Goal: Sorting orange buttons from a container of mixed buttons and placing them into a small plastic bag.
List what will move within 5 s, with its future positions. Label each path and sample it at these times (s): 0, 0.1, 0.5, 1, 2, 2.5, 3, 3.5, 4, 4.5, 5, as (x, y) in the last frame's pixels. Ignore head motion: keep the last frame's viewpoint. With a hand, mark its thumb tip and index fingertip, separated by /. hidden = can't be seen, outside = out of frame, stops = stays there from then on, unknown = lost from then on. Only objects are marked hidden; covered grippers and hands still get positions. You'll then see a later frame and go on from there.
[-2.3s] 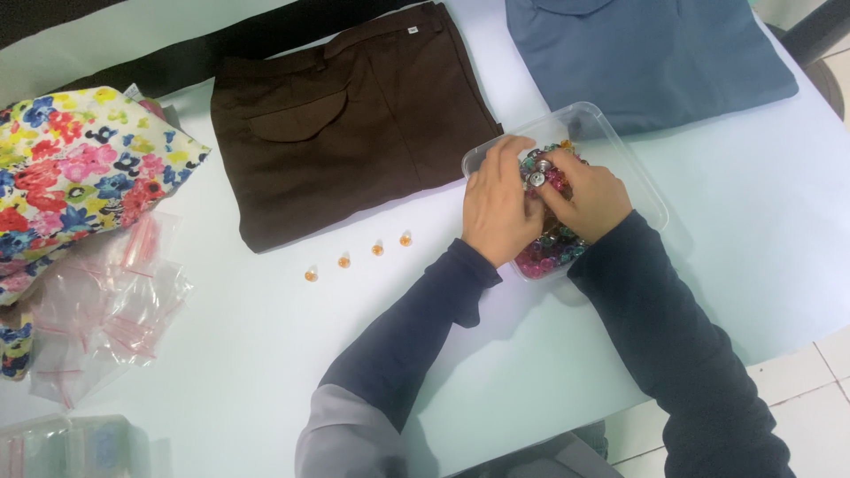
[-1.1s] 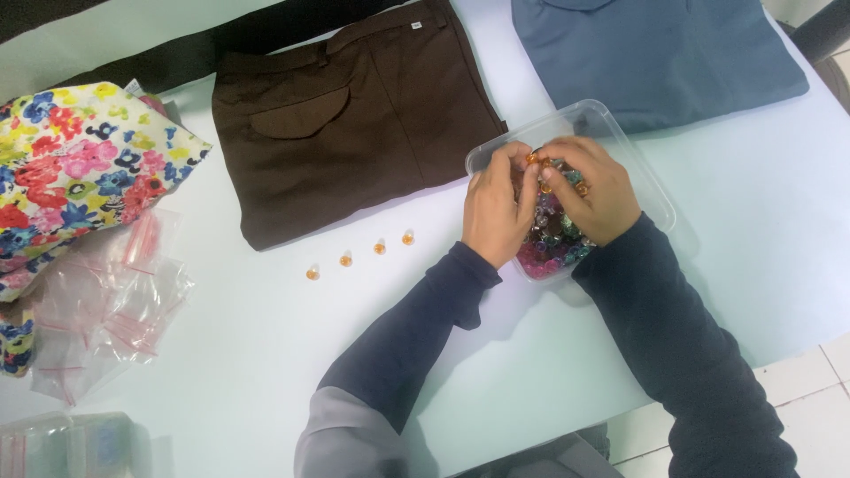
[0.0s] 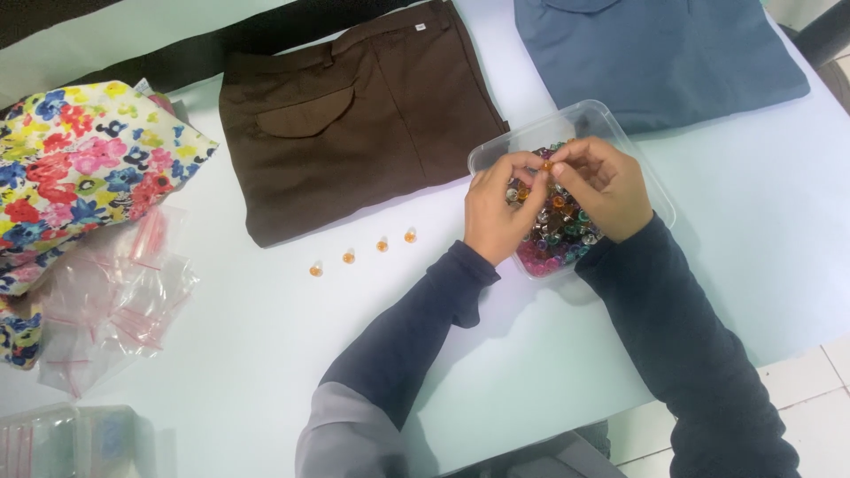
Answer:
orange button: (546, 166) (547, 165) (526, 182) (398, 298) (278, 272) (279, 279) (278, 281) (280, 279) (285, 279) stops
left hand: (546, 174)/(543, 163) (541, 173)/(539, 159) (524, 187)/(525, 172) (404, 301)/(402, 298) (280, 281)/(282, 272) (289, 283)/(288, 274) stops
right hand: (550, 164)/(549, 158) (551, 165)/(550, 158) (533, 179)/(532, 172) (410, 300)/(402, 294) (307, 281)/(313, 266) (313, 278)/(320, 263) (329, 270)/(331, 249) (347, 262)/(349, 251) (375, 252)/(376, 242) (375, 253)/(376, 237) (400, 243)/(401, 234)

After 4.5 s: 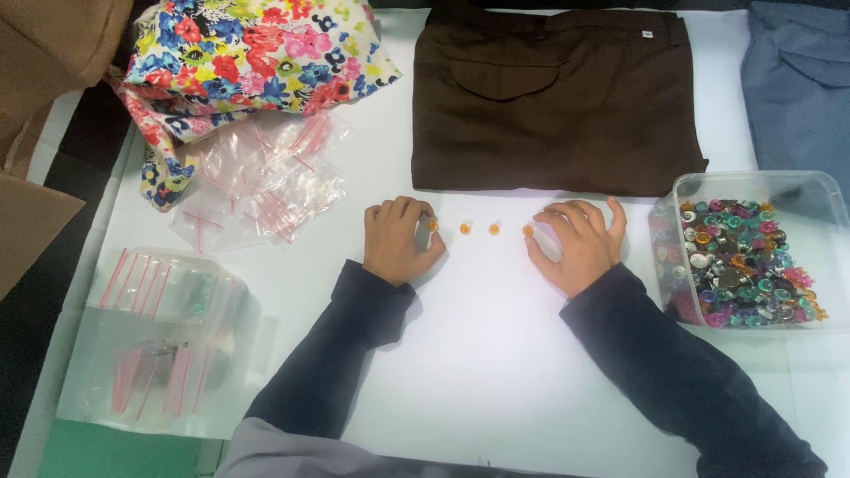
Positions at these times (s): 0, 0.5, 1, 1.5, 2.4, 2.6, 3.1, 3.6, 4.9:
left hand: (434, 237)/(428, 220) (433, 234)/(428, 222) (471, 245)/(462, 220) (470, 236)/(464, 225) (477, 261)/(470, 240) (501, 295)/(496, 285) (547, 307)/(553, 279) (711, 283)/(715, 246) (722, 244)/(734, 217)
right hand: (529, 237)/(536, 222) (557, 237)/(559, 229) (531, 244)/(539, 224) (525, 240)/(536, 226) (501, 245)/(509, 223) (516, 283)/(522, 266) (593, 300)/(591, 289) (752, 237)/(738, 214) (761, 243)/(757, 202)

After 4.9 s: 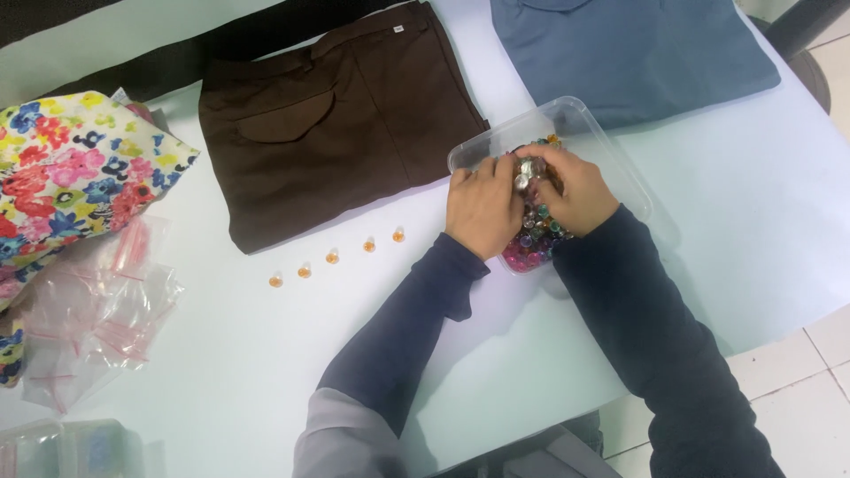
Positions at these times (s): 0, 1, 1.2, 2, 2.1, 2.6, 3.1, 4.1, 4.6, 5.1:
orange button: hidden (522, 172) (515, 163) (496, 186) (485, 200) (410, 276) (410, 261) stops
left hand: (514, 193)/(511, 166) (526, 180)/(521, 171) (516, 173)/(514, 165) (489, 196)/(486, 186) (479, 213)/(473, 205) (397, 287)/(394, 285) (397, 274)/(395, 265) (399, 275)/(394, 264) (395, 277)/(386, 268) (505, 228)/(503, 184)
right hand: (540, 179)/(517, 148) (519, 203)/(514, 138) (542, 175)/(513, 145) (494, 187)/(496, 184) (479, 203)/(483, 200) (399, 286)/(395, 278) (405, 267)/(402, 261) (407, 270)/(401, 263) (410, 280)/(397, 264) (514, 182)/(489, 163)

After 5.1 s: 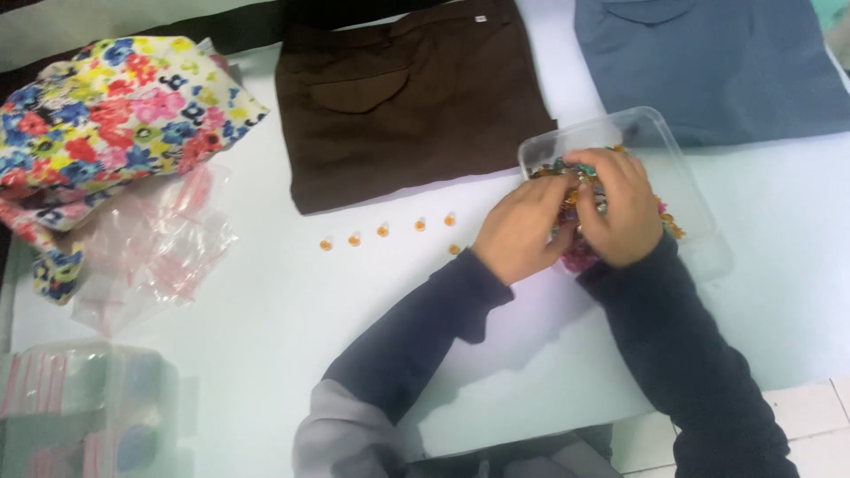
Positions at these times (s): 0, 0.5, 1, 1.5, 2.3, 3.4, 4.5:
orange button: hidden hidden hidden hidden hidden (587, 173) (425, 262)
left hand: (566, 228)/(574, 183) (563, 233)/(563, 193) (566, 202)/(566, 193) (572, 198)/(575, 166) (599, 193)/(602, 178) (585, 179)/(587, 169) (425, 269)/(420, 264)
right hand: (586, 183)/(566, 160) (573, 228)/(567, 174) (587, 206)/(572, 174) (603, 175)/(597, 158) (590, 193)/(582, 152) (613, 156)/(600, 153) (441, 264)/(437, 247)

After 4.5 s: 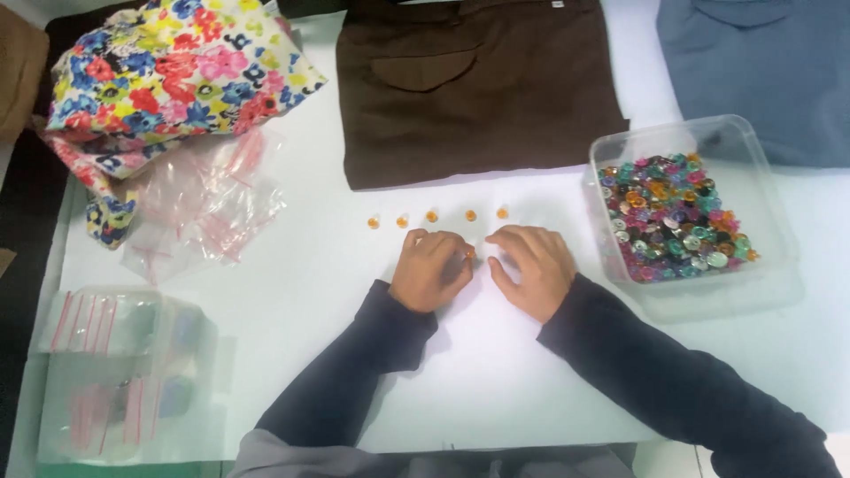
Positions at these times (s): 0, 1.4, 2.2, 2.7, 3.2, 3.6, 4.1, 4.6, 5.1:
left hand: (471, 262)/(468, 256) (472, 256)/(474, 235) (586, 266)/(587, 248) (627, 212)/(633, 205) (621, 206)/(623, 206) (676, 182)/(680, 157) (671, 179)/(679, 147) (676, 184)/(689, 141) (680, 188)/(674, 175)
right hand: (489, 258)/(487, 241) (501, 250)/(497, 231) (653, 215)/(635, 213) (653, 215)/(646, 178) (643, 220)/(639, 189) (693, 175)/(684, 154) (703, 176)/(687, 152) (685, 175)/(684, 162) (676, 175)/(676, 167)

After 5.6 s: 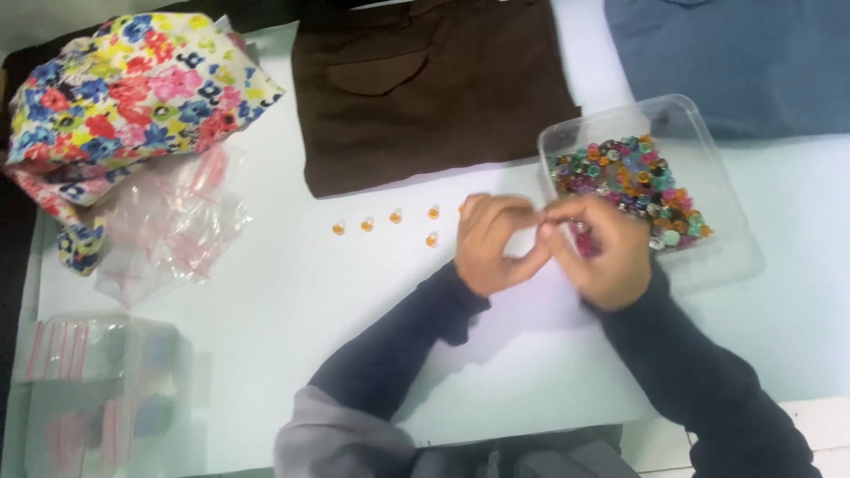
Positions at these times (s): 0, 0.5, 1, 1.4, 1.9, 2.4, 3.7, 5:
orange button: (542, 219) (393, 256) (388, 248) (388, 246) (392, 249) hidden (405, 244) (405, 244)
left hand: (551, 227)/(540, 221) (396, 263)/(395, 257) (395, 261)/(395, 244) (395, 255)/(396, 237) (400, 255)/(397, 242) (412, 264)/(404, 252) (618, 208)/(614, 155) (632, 201)/(637, 167)
right hand: (542, 231)/(545, 215) (435, 257)/(432, 235) (430, 244)/(427, 236) (431, 246)/(426, 236) (430, 249)/(426, 236) (436, 251)/(431, 238) (634, 188)/(627, 154) (647, 155)/(632, 147)

